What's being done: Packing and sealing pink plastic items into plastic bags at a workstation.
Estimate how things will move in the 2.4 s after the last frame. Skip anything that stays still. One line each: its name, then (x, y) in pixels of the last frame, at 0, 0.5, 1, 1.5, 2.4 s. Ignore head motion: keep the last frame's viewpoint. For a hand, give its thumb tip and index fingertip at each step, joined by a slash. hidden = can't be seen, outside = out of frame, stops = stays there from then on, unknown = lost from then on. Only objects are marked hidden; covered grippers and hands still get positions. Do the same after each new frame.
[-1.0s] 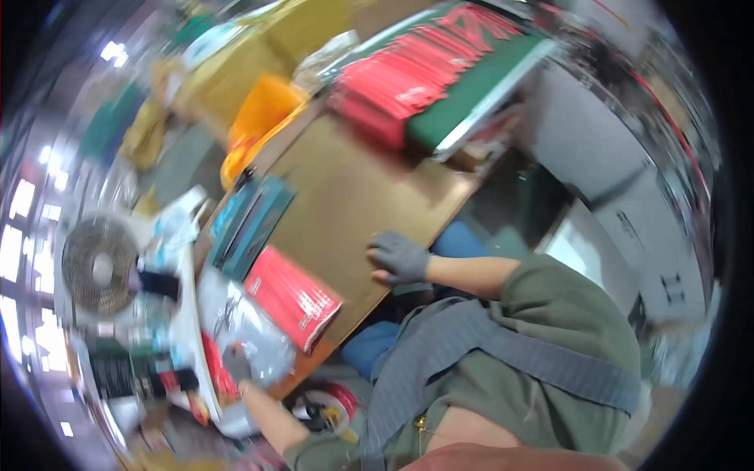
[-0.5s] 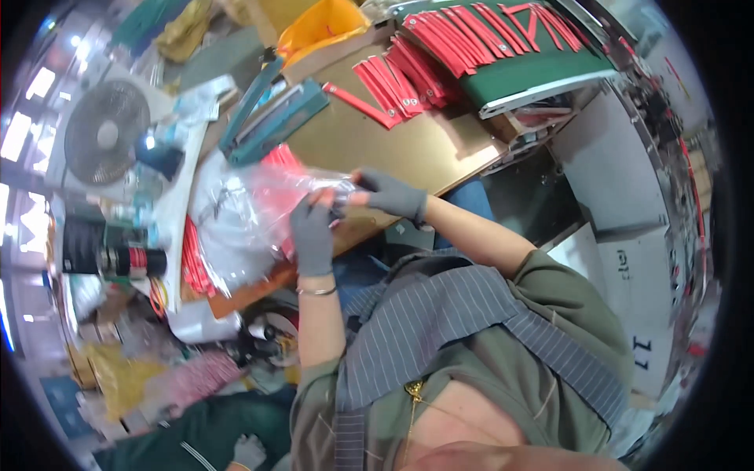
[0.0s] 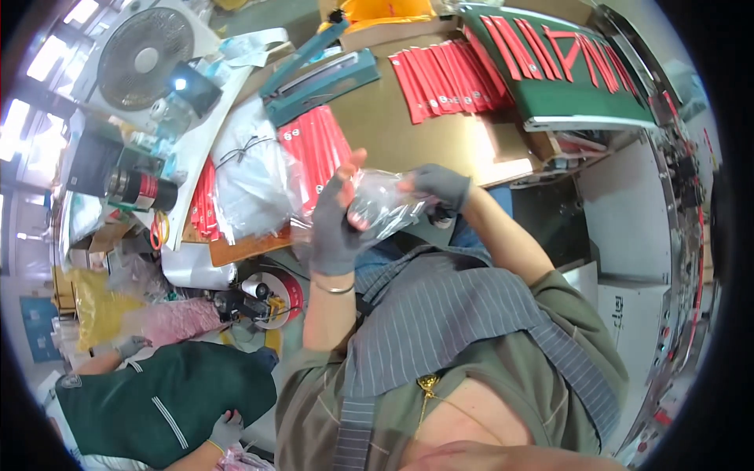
clear plastic bag: (384, 200) (280, 90) (256, 116) (318, 76) (367, 100)
clear plastic bag: hidden (197, 274) (226, 213) (205, 225) hidden
left hand: (338, 183)/(358, 165) (214, 251)/(211, 239) (261, 180)/(247, 172) (235, 181)/(218, 177) (423, 87)/(399, 79)
right hand: (409, 174)/(413, 183) (261, 131)/(267, 126) (243, 145)/(242, 130) (334, 68)/(324, 59) (496, 150)/(506, 125)

